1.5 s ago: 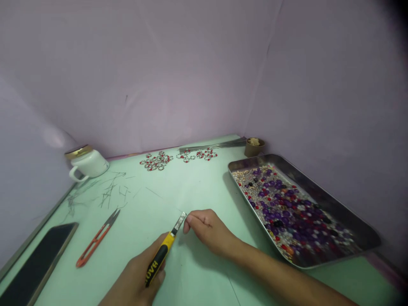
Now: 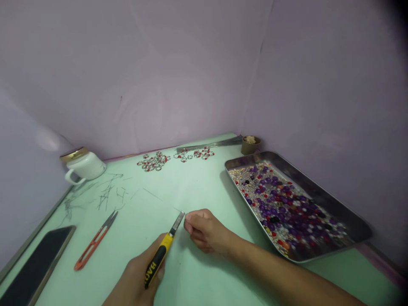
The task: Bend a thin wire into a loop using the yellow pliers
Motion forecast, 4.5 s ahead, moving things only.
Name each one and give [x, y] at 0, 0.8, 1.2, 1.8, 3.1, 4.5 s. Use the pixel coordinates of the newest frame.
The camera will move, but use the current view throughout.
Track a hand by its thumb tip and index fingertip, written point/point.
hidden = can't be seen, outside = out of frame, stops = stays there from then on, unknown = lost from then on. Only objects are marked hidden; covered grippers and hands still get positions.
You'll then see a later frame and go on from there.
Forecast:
yellow-handled pliers: [166, 242] [153, 241] [150, 278] [106, 230] [113, 224] [72, 256]
thin wire with small hooked end: [164, 201] [165, 205] [148, 226] stops
thin wire, hairpin length: [230, 285] [230, 285] [230, 285] hidden [193, 199] [141, 195]
left hand: [168, 268]/[173, 246] [159, 262]/[167, 256] outside/[176, 288] [128, 234]/[129, 224] [123, 233]/[110, 213] [155, 203]/[155, 212]
right hand: [184, 219]/[192, 231] [192, 202]/[188, 213] [196, 196]/[196, 208] [190, 196]/[185, 189] [208, 206]/[209, 205] [155, 177]/[157, 185]

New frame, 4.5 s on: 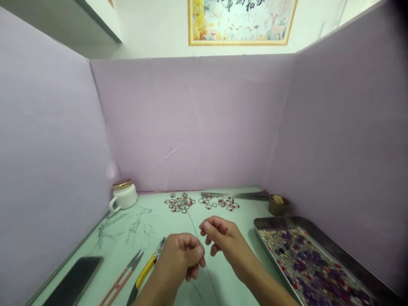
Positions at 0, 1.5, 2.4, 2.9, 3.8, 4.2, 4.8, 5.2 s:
thin wire, hairpin length: [198, 240] [189, 249] [187, 252] [193, 253] [205, 266] [212, 252] [208, 252] [198, 246]
left hand: [203, 251]/[202, 261] [186, 234]/[181, 239] [177, 220]/[176, 229] [189, 231]/[186, 239] [192, 236]/[190, 234] [196, 251]/[197, 245] [198, 252]/[201, 245] [199, 246]/[198, 245]
right hand: [204, 224]/[202, 232] [191, 257]/[194, 268] [190, 260]/[191, 272] [197, 261]/[198, 274] [220, 258]/[214, 274] [228, 250]/[216, 247] [233, 246]/[217, 248] [235, 240]/[231, 239]

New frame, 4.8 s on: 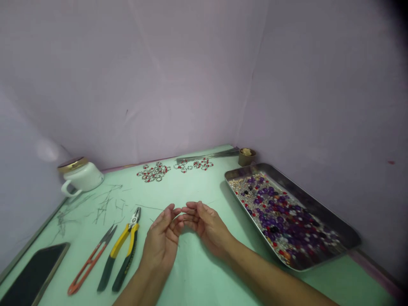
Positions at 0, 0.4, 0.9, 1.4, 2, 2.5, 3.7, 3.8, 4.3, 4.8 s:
thin wire, hairpin length: [177, 212] [167, 209] [163, 209] [187, 213] [190, 214] [190, 217] [191, 219] [191, 220] [193, 217] [192, 216]
left hand: [171, 213]/[172, 207] [170, 208]/[168, 208] [177, 211]/[173, 216] [191, 222]/[183, 231] [192, 226]/[184, 235] [193, 232]/[184, 239] [192, 233]/[183, 241] [193, 234]/[183, 241] [192, 233]/[187, 222] [190, 232]/[185, 234]
right hand: [200, 201]/[187, 206] [203, 195]/[200, 195] [203, 195]/[201, 193] [197, 194]/[193, 194] [197, 193]/[192, 195] [194, 196]/[190, 198] [193, 198]/[190, 200] [193, 198]/[192, 201] [200, 190]/[201, 194] [200, 191]/[200, 194]

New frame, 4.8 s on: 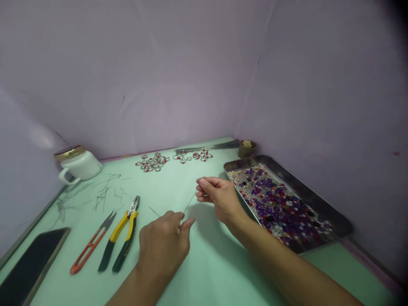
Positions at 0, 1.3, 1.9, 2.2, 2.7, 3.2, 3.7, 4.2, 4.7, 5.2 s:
thin wire with small hooked end: [156, 212] [156, 212] [156, 212] [156, 212] [156, 212] [156, 219] [162, 234] [174, 217] [176, 219] [181, 210]
thin wire, hairpin length: [190, 202] [191, 201] [180, 198] [173, 216] [186, 201] [195, 199] stops
left hand: [188, 219]/[183, 221] [180, 214]/[181, 220] [169, 204]/[170, 213] [154, 210]/[149, 222] [138, 204]/[145, 203] [145, 217]/[153, 217] [162, 228]/[172, 229] [176, 212]/[176, 212] [186, 218]/[183, 221] [139, 223]/[131, 226]
right hand: [198, 180]/[198, 183] [201, 179]/[201, 182] [203, 182]/[201, 183] [189, 199]/[188, 203] [198, 203]/[199, 210] [190, 205]/[186, 206] [182, 227]/[183, 235] [188, 222]/[189, 225] [187, 225]/[188, 230] [189, 221]/[190, 226]

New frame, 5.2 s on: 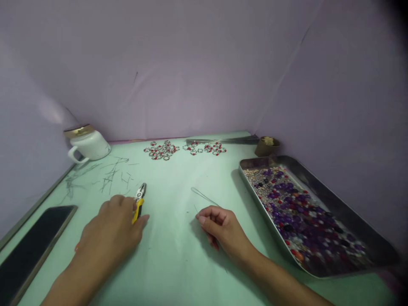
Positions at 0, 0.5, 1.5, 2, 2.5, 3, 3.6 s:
yellow-handled pliers: [137, 209] [138, 207] [181, 226] [181, 227] stops
thin wire with small hooked end: [198, 212] [196, 212] [206, 208] [207, 207] [207, 209] stops
left hand: [144, 212]/[136, 213] [138, 218]/[136, 221] [162, 263]/[183, 245] [163, 259]/[181, 247] [157, 264]/[179, 251] [161, 261]/[176, 253] [163, 254]/[181, 237]
right hand: [198, 218]/[198, 223] [198, 219]/[198, 222] [206, 210]/[201, 208] [206, 211]/[201, 208] [206, 213]/[201, 211] [205, 213]/[201, 211] [205, 212]/[204, 213]

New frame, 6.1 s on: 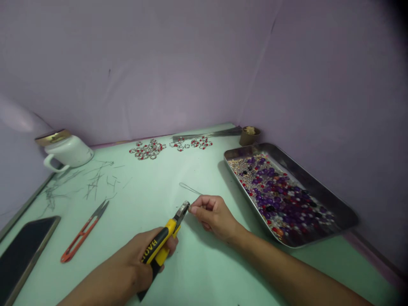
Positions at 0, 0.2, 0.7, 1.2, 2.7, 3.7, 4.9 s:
yellow-handled pliers: hidden [167, 233] [167, 230] [144, 207] [136, 213] stops
thin wire with small hooked end: [190, 209] [190, 209] [189, 208] [185, 206] [178, 230] [178, 230] hidden
thin wire, hairpin length: [191, 189] [191, 189] [191, 189] [191, 189] [190, 192] [165, 243] [185, 221]
right hand: [189, 209]/[193, 213] [189, 209]/[193, 213] [189, 207]/[193, 211] [185, 211]/[186, 213] [197, 196]/[196, 193] [179, 238]/[174, 241] [183, 240]/[185, 245]

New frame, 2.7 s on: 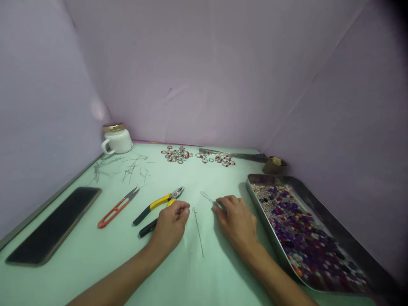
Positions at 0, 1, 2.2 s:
thin wire, hairpin length: [212, 201] [190, 237] [211, 225]
left hand: [189, 211]/[191, 211] [179, 206]/[179, 219] [192, 228]/[192, 224]
right hand: [218, 206]/[217, 204] [201, 238]/[194, 239] [207, 240]/[206, 246]

